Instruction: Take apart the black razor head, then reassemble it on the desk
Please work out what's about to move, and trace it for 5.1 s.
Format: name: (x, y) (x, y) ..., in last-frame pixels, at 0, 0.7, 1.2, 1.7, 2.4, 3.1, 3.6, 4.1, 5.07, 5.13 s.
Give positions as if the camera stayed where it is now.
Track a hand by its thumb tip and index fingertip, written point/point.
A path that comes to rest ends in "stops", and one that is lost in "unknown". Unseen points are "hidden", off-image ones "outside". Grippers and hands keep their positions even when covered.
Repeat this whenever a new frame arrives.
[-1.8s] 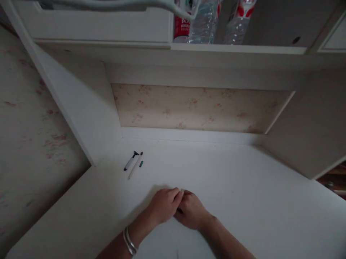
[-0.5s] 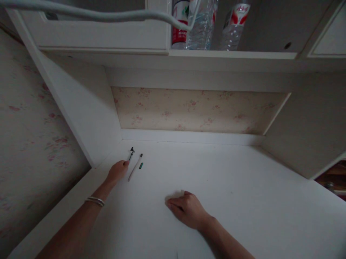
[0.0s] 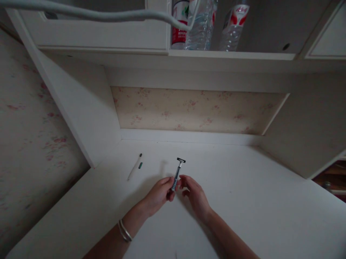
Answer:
black and silver razor handle: (177, 176) (191, 190) (187, 197) (186, 202) (187, 202) (188, 195) (185, 189) (183, 186) stops
green and black razor cartridge: (181, 160) (189, 170) (182, 176) (179, 185) (180, 185) (171, 174) (170, 173) (170, 173) (172, 176) (172, 176)
left hand: (176, 177)/(179, 185) (185, 194)/(185, 203) (173, 180)/(181, 177) (174, 187)/(183, 181) (175, 187)/(184, 183) (167, 176)/(173, 173) (167, 175)/(172, 172) (169, 176)/(172, 172) (173, 179)/(173, 173) (174, 180)/(173, 173)
right hand: (187, 178)/(179, 178) (192, 174)/(184, 180) (185, 179)/(180, 192) (183, 186)/(185, 207) (183, 186)/(186, 206) (182, 191)/(179, 191) (183, 182)/(184, 174) (181, 183)/(179, 182) (183, 187)/(179, 182) (183, 187)/(179, 182)

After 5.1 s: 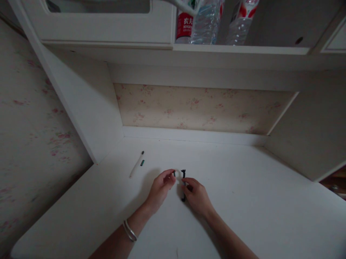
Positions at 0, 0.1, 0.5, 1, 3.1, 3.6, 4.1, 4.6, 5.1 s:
green and black razor cartridge: (174, 174) (174, 174) (176, 179) (179, 184) (170, 174) (168, 172) (165, 170) (166, 171) (170, 173)
white toothbrush: (137, 163) (137, 163) (137, 163) (137, 163) (137, 163) (137, 160) (160, 168) (184, 176) (172, 185)
left hand: (175, 176)/(176, 171) (176, 178)/(175, 171) (179, 186)/(174, 173) (183, 191)/(177, 177) (163, 175)/(166, 173) (162, 174)/(163, 171) (158, 173)/(161, 169) (163, 173)/(164, 170) (164, 176)/(166, 173)

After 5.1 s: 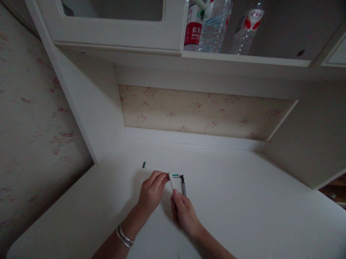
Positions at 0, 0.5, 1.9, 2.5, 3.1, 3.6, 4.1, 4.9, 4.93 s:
white toothbrush: (174, 189) (173, 189) (179, 185) (177, 186) (176, 187) (177, 187) (181, 184) (179, 186) (177, 187)

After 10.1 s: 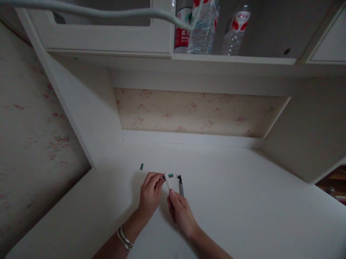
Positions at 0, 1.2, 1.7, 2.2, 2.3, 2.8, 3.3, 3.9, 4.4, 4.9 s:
white toothbrush: (170, 189) (175, 184) (171, 188) (173, 186) (176, 184) (170, 188) (172, 186) (170, 189) (174, 184) (173, 185)

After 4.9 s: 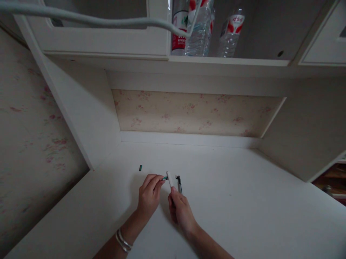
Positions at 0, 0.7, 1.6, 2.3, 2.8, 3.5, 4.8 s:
green and black razor cartridge: (165, 178) (166, 179) (167, 174) (169, 176) (167, 175) (167, 175) (173, 179)
white toothbrush: (172, 186) (174, 185) (175, 185) (170, 188) (176, 184) (177, 183) (234, 183)
right hand: (172, 187)/(172, 204) (174, 186)/(173, 202) (175, 184)/(174, 201) (172, 187)/(172, 203) (174, 186)/(174, 202) (177, 184)/(176, 199) (237, 186)/(237, 189)

